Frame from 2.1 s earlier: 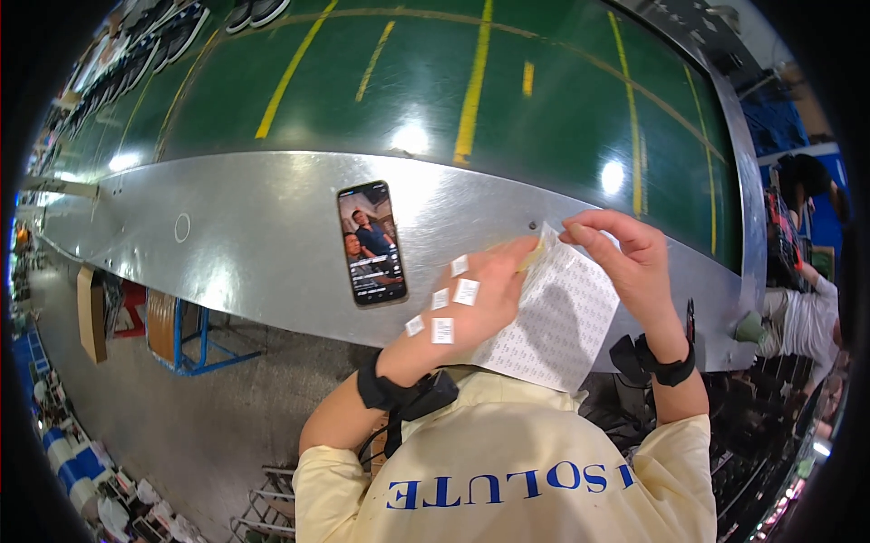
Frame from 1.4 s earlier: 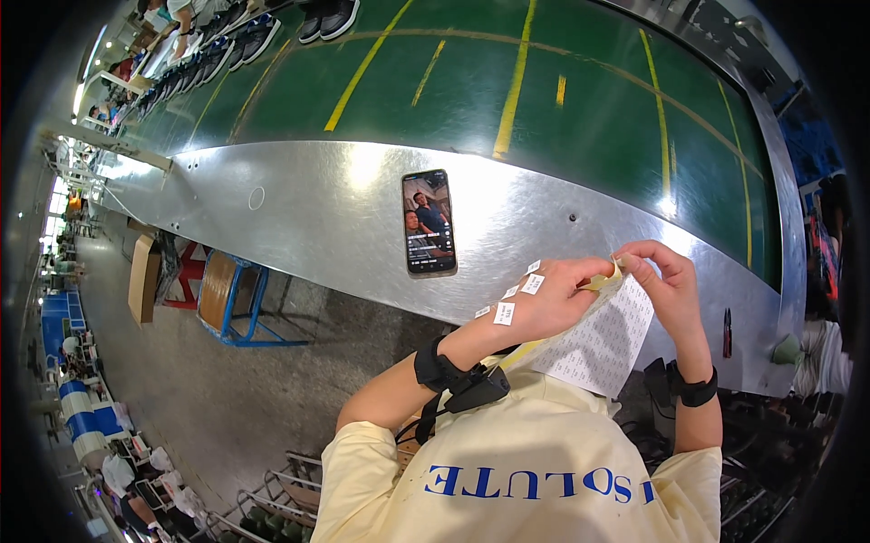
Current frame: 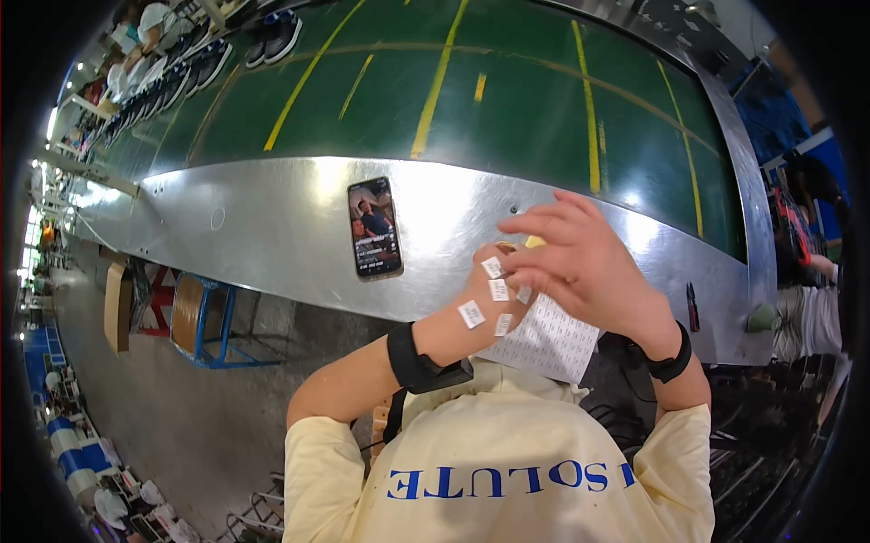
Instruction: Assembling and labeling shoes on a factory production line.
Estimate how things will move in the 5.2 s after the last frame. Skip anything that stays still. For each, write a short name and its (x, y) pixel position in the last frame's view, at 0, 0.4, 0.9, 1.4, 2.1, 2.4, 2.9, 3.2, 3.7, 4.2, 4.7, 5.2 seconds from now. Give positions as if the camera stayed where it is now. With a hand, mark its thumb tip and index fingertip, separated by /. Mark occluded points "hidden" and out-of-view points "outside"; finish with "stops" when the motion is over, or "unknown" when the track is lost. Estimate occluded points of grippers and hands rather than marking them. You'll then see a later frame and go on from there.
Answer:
white sheets of printed size labels: (546, 326) (553, 270) (567, 226) (586, 268) (575, 301) (578, 314) (562, 303) (569, 295) (573, 291) (584, 307) (577, 310) (600, 305)
left hand: (532, 275)/(542, 269) (547, 221)/(532, 208) (593, 206)/(601, 162) (567, 212)/(593, 156) (527, 236)/(527, 211) (529, 243)/(522, 232) (523, 236)/(505, 238) (546, 242)/(530, 218) (523, 240)/(506, 227) (604, 285)/(606, 254) (592, 276)/(583, 242) (596, 277)/(601, 217)
right hand: (529, 261)/(518, 252) (590, 221)/(590, 166) (639, 204)/(645, 181) (647, 254)/(654, 231) (664, 262)/(665, 240) (658, 265)/(658, 258) (640, 262)/(638, 255) (644, 260)/(640, 261) (644, 259)/(639, 264) (621, 275)/(620, 266) (618, 275)/(617, 272) (646, 267)/(644, 266)

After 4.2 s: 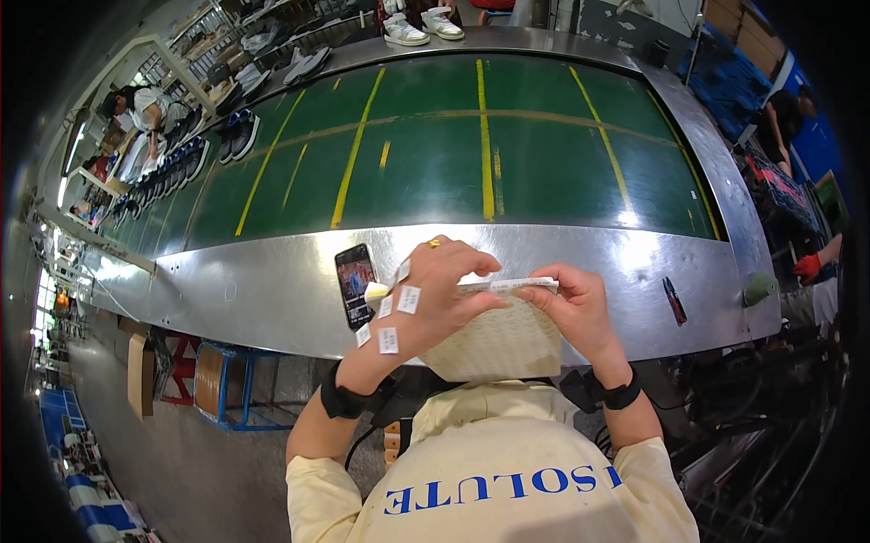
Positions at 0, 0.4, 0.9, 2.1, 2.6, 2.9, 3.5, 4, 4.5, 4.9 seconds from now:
white sheets of printed size labels: (487, 327) (489, 332) (512, 323) (500, 325) (478, 312) (493, 322) (508, 347) (511, 350) (510, 349) (505, 347)
left hand: (497, 303)/(491, 275) (493, 298)/(479, 271) (492, 298)/(487, 243) (465, 307)/(442, 259) (449, 291)/(439, 279) (468, 304)/(460, 300) (490, 324)/(491, 316) (484, 321)/(483, 316) stops
right hand: (521, 290)/(523, 283) (524, 292)/(527, 290) (556, 277)/(557, 277) (559, 280)/(568, 279) (538, 277)/(543, 271) (549, 271)/(549, 220) (529, 328)/(527, 316) (521, 324)/(521, 316) (508, 320)/(509, 312) (519, 327)/(523, 316)

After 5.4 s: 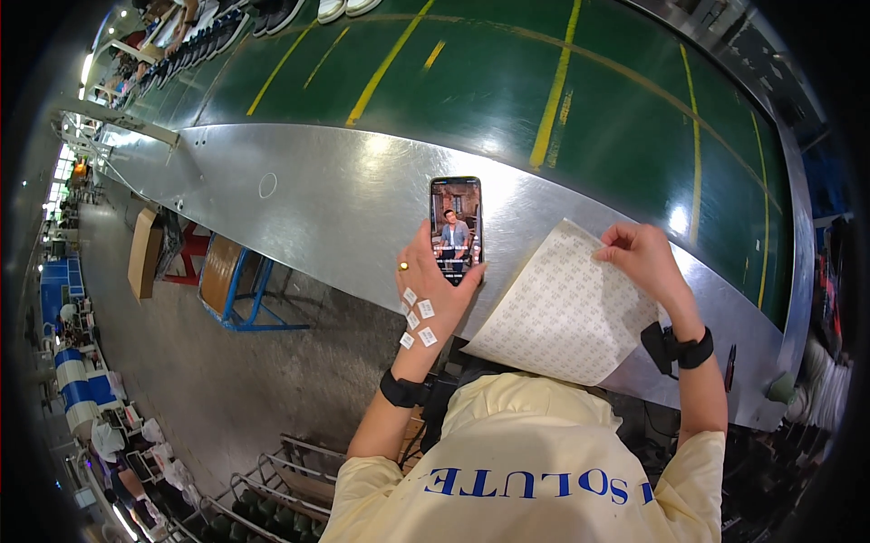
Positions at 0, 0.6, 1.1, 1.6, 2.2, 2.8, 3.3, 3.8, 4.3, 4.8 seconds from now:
white sheets of printed size labels: (565, 307) (523, 258) (496, 251) (506, 248) stops
smartphone with lit screen: (457, 231) (446, 223) (487, 220) (501, 227) stops
left hand: (472, 262)/(427, 225) (462, 271)/(402, 210) (495, 273)/(465, 215) (474, 263)/(420, 209) (450, 199)/(428, 143) (581, 322)/(591, 273) (621, 332)/(588, 331) (616, 304)/(581, 322) (613, 334)/(609, 324) (585, 281)/(566, 282)
right hand: (601, 255)/(608, 248) (527, 188)/(534, 182) (489, 173)/(493, 170) (662, 227)/(661, 218) (728, 343)/(729, 335) (711, 325)/(712, 320) (703, 311)/(703, 304) (642, 339)/(656, 361) (649, 319)/(630, 301) (652, 298)/(635, 285)

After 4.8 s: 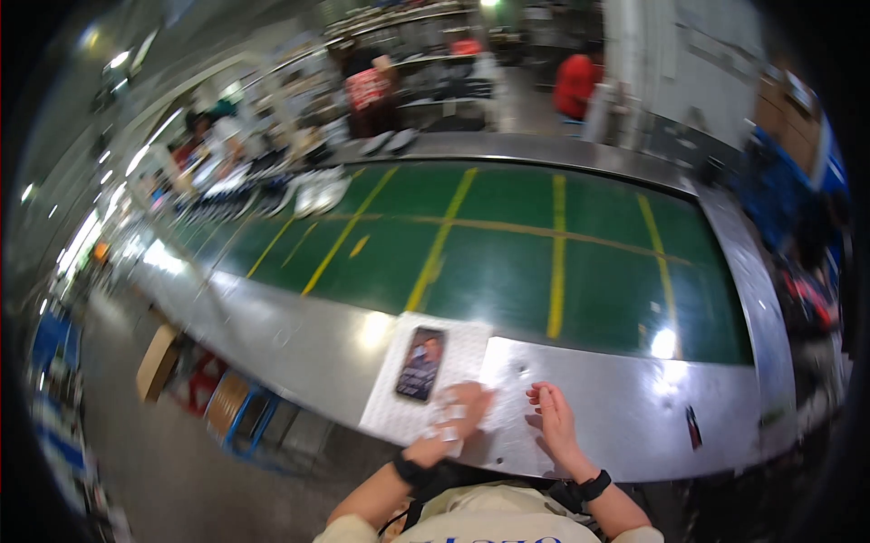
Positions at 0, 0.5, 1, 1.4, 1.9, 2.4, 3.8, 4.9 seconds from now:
left hand: (489, 397)/(476, 402) (310, 382)/(288, 377) (355, 354)/(339, 338) stops
right hand: (541, 391)/(530, 388) (713, 459)/(721, 455) (553, 431)/(571, 439) (414, 518)/(438, 511) (404, 525)/(416, 527) (399, 464)/(409, 478) (407, 432)/(406, 455) (530, 341)/(498, 358)

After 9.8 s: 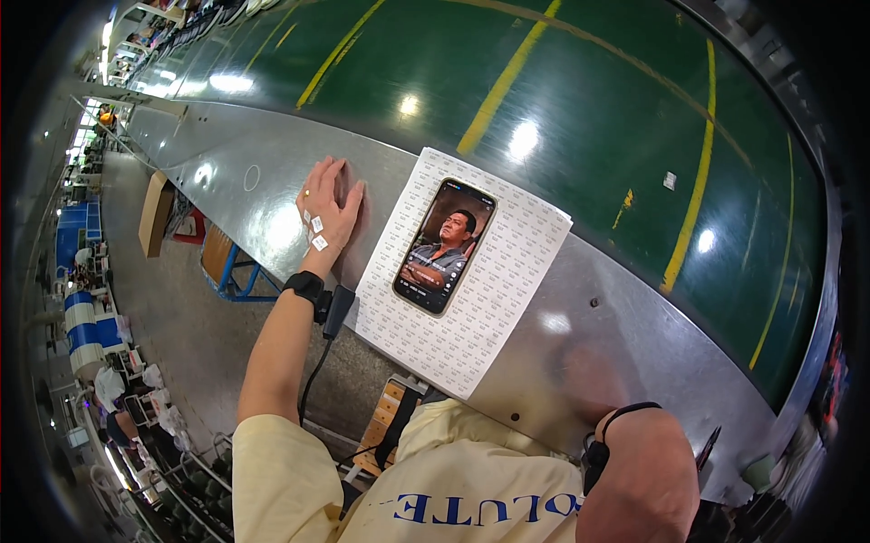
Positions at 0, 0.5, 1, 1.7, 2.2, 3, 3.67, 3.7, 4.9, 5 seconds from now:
right hand: outside (649, 537)/(651, 517) outside outside/(664, 520) outside/(665, 522) outside (693, 535)/(670, 528) (693, 536)/(670, 529) (648, 451)/(623, 456) (649, 465)/(628, 464)

